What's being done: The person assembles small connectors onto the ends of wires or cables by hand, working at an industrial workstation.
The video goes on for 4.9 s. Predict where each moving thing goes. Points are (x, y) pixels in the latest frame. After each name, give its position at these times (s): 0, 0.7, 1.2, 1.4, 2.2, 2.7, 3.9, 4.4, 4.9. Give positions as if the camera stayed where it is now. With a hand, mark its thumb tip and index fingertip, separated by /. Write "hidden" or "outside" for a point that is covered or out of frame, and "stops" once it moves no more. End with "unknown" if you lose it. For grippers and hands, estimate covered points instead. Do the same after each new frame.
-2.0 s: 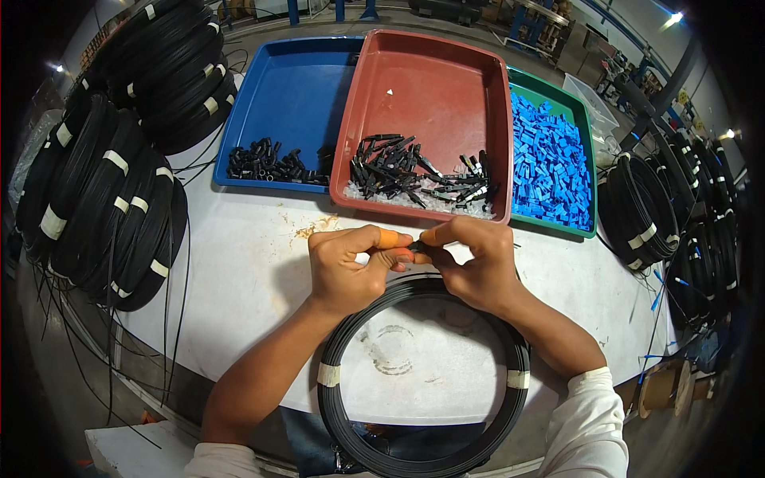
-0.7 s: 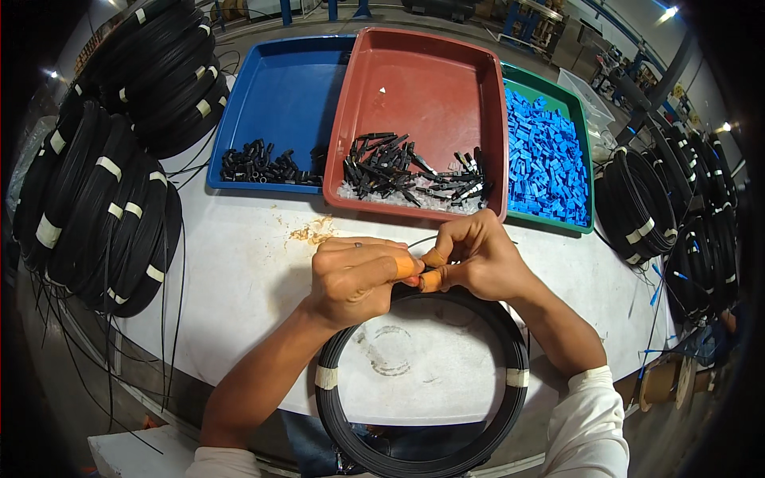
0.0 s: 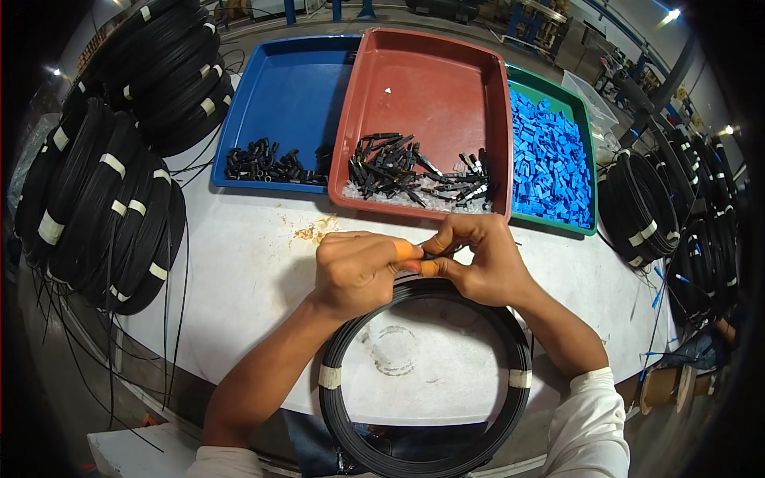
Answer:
black connector body: (427, 257) (421, 247) (420, 245) (409, 242) (439, 233) (436, 236) (428, 221) (429, 231) (419, 226)
left hand: (407, 255)/(412, 255) (397, 250)/(407, 244) (414, 247)/(407, 219) (406, 243)/(375, 192) (389, 204)/(403, 200) (395, 205)/(402, 196) (399, 221)/(406, 209) (401, 233)/(403, 224) (397, 229)/(399, 218)
right hand: (421, 271)/(432, 266) (434, 251)/(438, 245) (432, 253)/(427, 236) (428, 258)/(413, 236) (468, 245)/(448, 231) (463, 247)/(443, 235) (447, 236)/(439, 221) (446, 248)/(438, 230) (445, 244)/(433, 229)

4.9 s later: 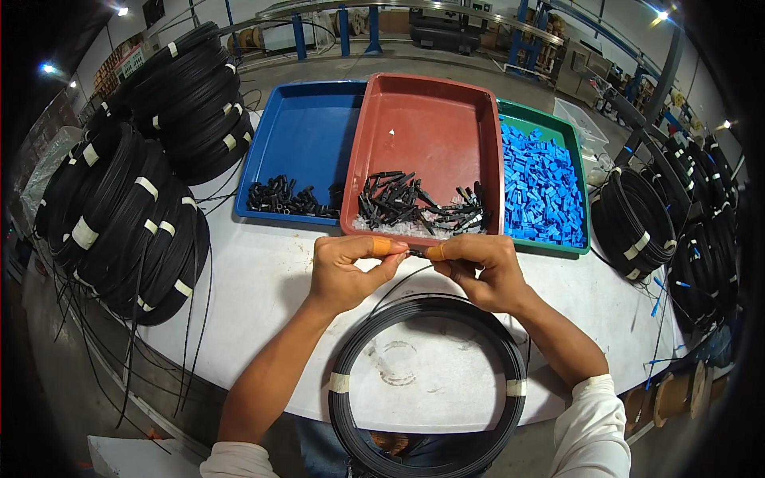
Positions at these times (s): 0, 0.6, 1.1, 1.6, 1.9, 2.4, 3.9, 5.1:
black connector body: (418, 252) (422, 239) (421, 237) (417, 240) (419, 237) (402, 274) hidden (433, 258)
small clear plastic cap: (406, 251) (407, 236) (407, 235) (407, 238) (408, 236) hidden hidden hidden
left hand: (399, 255)/(401, 245) (401, 252)/(397, 223) (404, 253)/(401, 227) (398, 250)/(405, 232) (400, 248)/(404, 229) (379, 246)/(380, 236) (512, 197)/(530, 193) (413, 266)/(409, 228)
right hand: (442, 267)/(430, 254) (450, 251)/(435, 242) (444, 251)/(433, 241) (445, 256)/(432, 245) (444, 253)/(432, 240) (417, 284)/(410, 269) (420, 280)/(409, 263) (456, 266)/(451, 258)

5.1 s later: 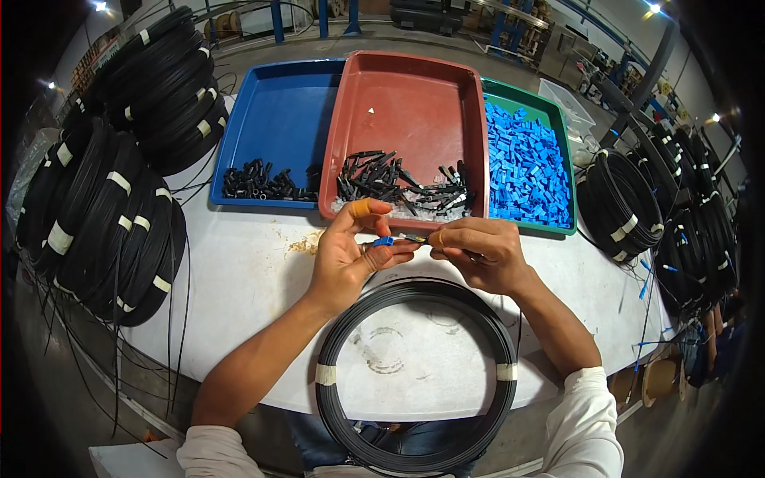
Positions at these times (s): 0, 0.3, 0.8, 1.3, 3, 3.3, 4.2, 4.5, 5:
black connector body: (417, 239) (412, 251) (406, 262) (408, 256) (424, 241) (417, 245) (409, 264) (408, 273) (427, 245)
blue connector housing: (382, 241) (384, 244) (387, 249) (388, 252) (384, 246) (377, 251) (384, 270) (389, 278) (411, 252)
left hand: (396, 249)/(391, 209) (395, 252)/(386, 210) (397, 257)/(387, 223) (398, 257)/(387, 220) (395, 263)/(390, 244) (395, 273)/(375, 249) (414, 284)/(379, 270) (423, 292)/(387, 273) (405, 263)/(402, 246)
right hand: (441, 248)/(436, 240) (439, 262)/(427, 255) (451, 281)/(413, 262) (449, 277)/(414, 257) (436, 249)/(443, 231) (439, 251)/(439, 239) (430, 264)/(435, 261) (428, 270)/(428, 265) (431, 250)/(437, 241)

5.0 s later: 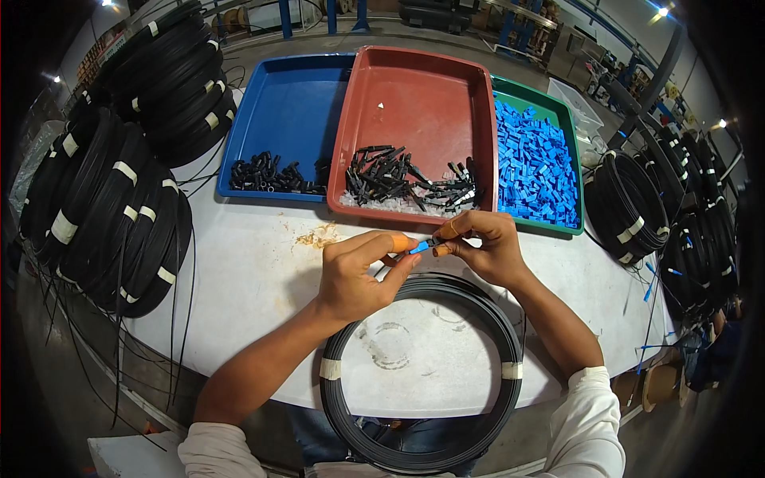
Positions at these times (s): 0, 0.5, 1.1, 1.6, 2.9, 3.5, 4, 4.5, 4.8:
black connector body: (435, 241) (434, 253) (433, 253) (430, 265) (432, 279) (435, 259) (436, 259) (433, 258) (430, 265)
blue connector housing: (420, 247) (417, 261) (423, 255) (424, 269) hidden (428, 262) (428, 259) (426, 258) (422, 268)
left hand: (413, 259)/(411, 242) (418, 265)/(415, 240) (418, 264)/(413, 251) (419, 270)/(415, 262) (421, 278)/(420, 272) (423, 274)/(421, 266) (424, 272)/(420, 265) (421, 270)/(419, 262) (416, 276)/(415, 267)
right hand: (439, 246)/(446, 237) (443, 251)/(457, 254) (445, 256)/(449, 255) (446, 269)/(447, 262) (447, 273)/(445, 266) (450, 260)/(446, 258) (446, 258)/(446, 259) (442, 259)/(446, 258) (434, 273)/(437, 261)

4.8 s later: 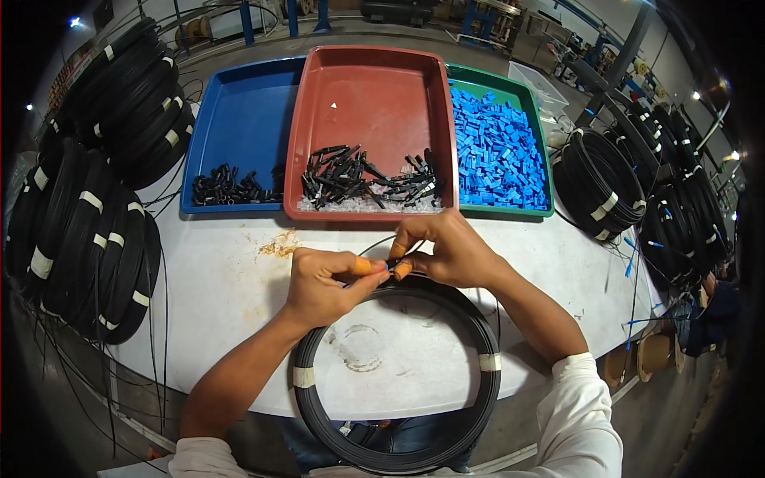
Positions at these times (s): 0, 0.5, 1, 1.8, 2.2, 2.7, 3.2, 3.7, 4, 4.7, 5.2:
black connector body: (396, 263) (395, 254) (395, 252) (401, 251) (401, 253) (404, 267) (402, 265) (399, 258) (399, 259) (398, 254) (383, 241)
blue connector housing: (388, 266) (388, 256) (389, 256) (391, 255) (391, 256) (391, 257) (391, 259) (391, 260) (392, 259) (389, 256) (370, 244)
left hand: (383, 275)/(380, 267) (384, 268)/(382, 260) (384, 263)/(383, 257) (386, 266)/(384, 256) (387, 268)/(385, 258) (390, 276)/(387, 271) (386, 275)/(384, 266) (385, 269)/(382, 262) (386, 269)/(383, 261) (387, 268)/(384, 259) (364, 245)/(367, 239)
right hand: (401, 270)/(402, 258) (409, 254)/(411, 252) (397, 257)/(400, 246) (411, 262)/(405, 239) (404, 262)/(401, 246) (409, 277)/(408, 261) (405, 272)/(404, 260) (404, 270)/(402, 258) (404, 257)/(403, 247) (405, 261)/(402, 251) (405, 353)/(388, 300)

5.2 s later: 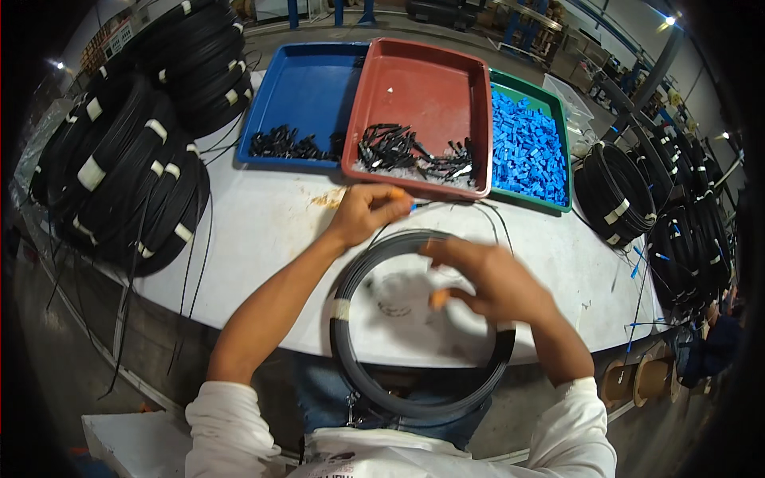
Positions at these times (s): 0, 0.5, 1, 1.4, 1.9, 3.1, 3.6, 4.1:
coiled black cable with tape bands: (422, 325) (426, 315) (446, 363) (498, 319) (444, 355) (423, 322) (421, 324) (417, 313)
black connector body: (423, 206) (364, 195) (276, 184) (191, 176) (442, 132) (467, 131) (465, 129) (462, 125)
blue connector housing: (411, 207) (349, 190) (254, 169) (165, 154) (463, 120) (480, 121) (476, 121) (471, 117)
left hand: (407, 206)/(408, 203) (361, 173)/(365, 173) (282, 235)/(306, 231) (296, 343)/(269, 266) (391, 323)/(342, 260) (391, 238)/(392, 204) (260, 138)/(268, 126) (283, 130)/(291, 117)
right hand: (435, 300)/(427, 249) (363, 402)/(353, 348) (447, 448)/(476, 378) (631, 382)/(590, 391) (536, 390)/(506, 401) (424, 204)/(436, 170) (415, 207)/(395, 192) (392, 225)/(383, 213)

